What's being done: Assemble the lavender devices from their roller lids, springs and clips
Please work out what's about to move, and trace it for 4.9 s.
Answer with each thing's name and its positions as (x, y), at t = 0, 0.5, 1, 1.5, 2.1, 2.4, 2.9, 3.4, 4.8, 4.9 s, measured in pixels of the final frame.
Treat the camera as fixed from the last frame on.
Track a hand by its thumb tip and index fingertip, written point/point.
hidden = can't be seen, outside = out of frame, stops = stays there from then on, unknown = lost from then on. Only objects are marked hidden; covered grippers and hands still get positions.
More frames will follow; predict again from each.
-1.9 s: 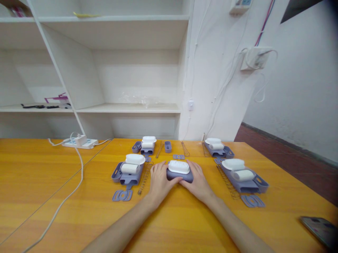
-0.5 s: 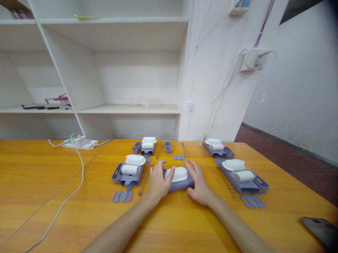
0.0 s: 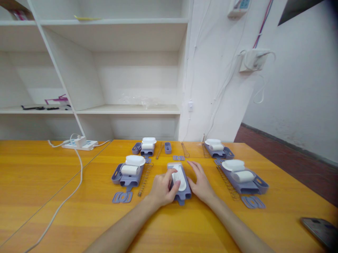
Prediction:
lavender device body with white lid and roller: (179, 182) (180, 181) (180, 176) (175, 170) (173, 169) (172, 168) (172, 167) (172, 165) stops
long metal coil spring: (185, 150) (185, 150) (185, 150) (185, 150) (185, 150) (187, 153) (190, 155) (193, 157) (192, 156) (192, 153)
flat lavender plastic clip: (179, 158) (179, 158) (179, 158) (179, 158) (179, 158) (189, 164) (195, 167) (199, 166) (185, 207) (186, 203)
left hand: (179, 183)/(178, 173) (182, 183)/(182, 171) (183, 182)/(178, 165) (180, 179)/(175, 164) (178, 177)/(172, 163) (175, 174)/(171, 161) (174, 174)/(171, 161) (173, 172)/(172, 159) (188, 204)/(180, 195) (190, 214)/(180, 198)
right hand: (190, 176)/(187, 162) (194, 184)/(185, 173) (194, 178)/(190, 163) (193, 165)/(188, 160) (186, 158)/(184, 159) (189, 165)/(189, 165) (193, 169)/(192, 166) (195, 166)/(195, 167) (190, 163)/(191, 159) (190, 163)/(191, 163)

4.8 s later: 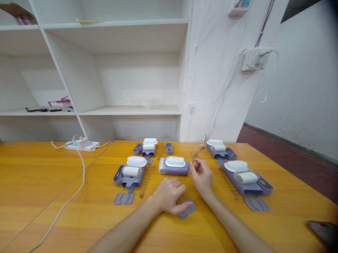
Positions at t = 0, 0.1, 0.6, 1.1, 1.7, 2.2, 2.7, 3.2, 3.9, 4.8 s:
long metal coil spring: (194, 157) (194, 154) (188, 153) (181, 163) (187, 161) (192, 160) (195, 164) (202, 173) (204, 174) (197, 178)
flat lavender plastic clip: (187, 209) (188, 206) (188, 199) (177, 172) (177, 172) (176, 173) (175, 173) (178, 175) (178, 174) (177, 170)
left hand: (190, 206)/(182, 197) (192, 217)/(182, 200) (193, 206)/(187, 194) (178, 174)/(180, 175) (175, 170)/(178, 170) (178, 173)/(175, 168) (175, 171)/(174, 165) (178, 173)/(177, 170) (180, 176)/(179, 170) (178, 172)/(175, 168)
right hand: (192, 164)/(193, 160) (192, 164)/(193, 164) (191, 166)/(190, 167) (187, 171)/(192, 172) (182, 175)/(180, 167) (185, 168)/(184, 167) (184, 169)/(183, 170) (187, 167)/(186, 179) (188, 167)/(185, 170) (181, 174)/(180, 168)

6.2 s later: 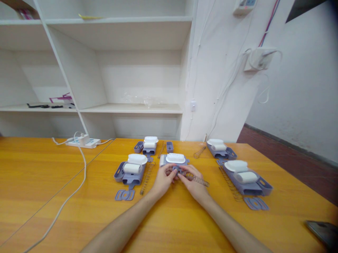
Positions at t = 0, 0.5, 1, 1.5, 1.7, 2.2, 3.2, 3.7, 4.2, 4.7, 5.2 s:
long metal coil spring: (195, 179) (194, 176) (195, 174) (195, 172) (194, 172) (192, 171) (194, 174) (190, 171) (189, 172) (190, 168) (191, 170)

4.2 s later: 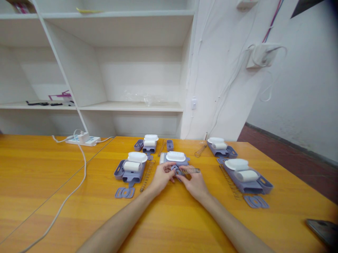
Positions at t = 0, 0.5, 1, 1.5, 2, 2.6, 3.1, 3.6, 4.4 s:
long metal coil spring: (189, 171) (191, 167) (191, 168) (184, 169) (185, 170) (188, 165) (183, 175) (181, 172) (171, 169)
flat lavender plastic clip: (176, 169) (178, 172) (178, 173) (178, 175) (178, 176) (178, 178) (178, 179) (179, 177) (176, 175)
left hand: (178, 170)/(177, 164) (180, 173)/(179, 163) (179, 174)/(179, 164) (180, 175)/(180, 165) (180, 175)/(180, 166) (179, 178)/(182, 169) (179, 182)/(184, 170) (179, 179)/(181, 166) (174, 177)/(180, 164)

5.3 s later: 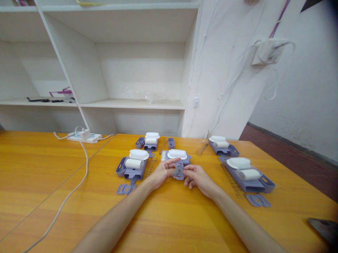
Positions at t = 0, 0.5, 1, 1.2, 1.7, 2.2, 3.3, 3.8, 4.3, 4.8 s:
long metal coil spring: (174, 167) (177, 171) (184, 176) (185, 178) (186, 175) (195, 170) (171, 165) (176, 160) (177, 178) (180, 177)
left hand: (179, 172)/(180, 159) (180, 171)/(180, 159) (182, 173)/(182, 160) (180, 172)/(181, 159) (179, 170)/(179, 157) (179, 170)/(179, 156) (180, 169)/(178, 156) (181, 169)/(181, 160) (184, 169)/(182, 158) (185, 168)/(182, 159)

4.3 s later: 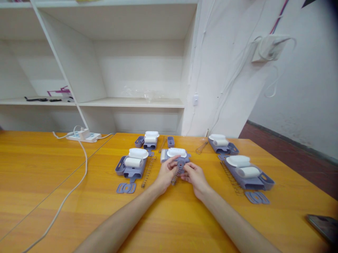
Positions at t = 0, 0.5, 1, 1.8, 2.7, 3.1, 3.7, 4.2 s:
long metal coil spring: (176, 176) (179, 176) (179, 173) (193, 156) (182, 152) (180, 149) stops
left hand: (183, 167)/(181, 156) (184, 166)/(181, 157) (183, 166)/(181, 157) (180, 167)/(177, 155) (177, 163)/(174, 160) stops
right hand: (183, 167)/(183, 168) (182, 167)/(184, 169) (183, 167)/(184, 169) (184, 166)/(182, 163) stops

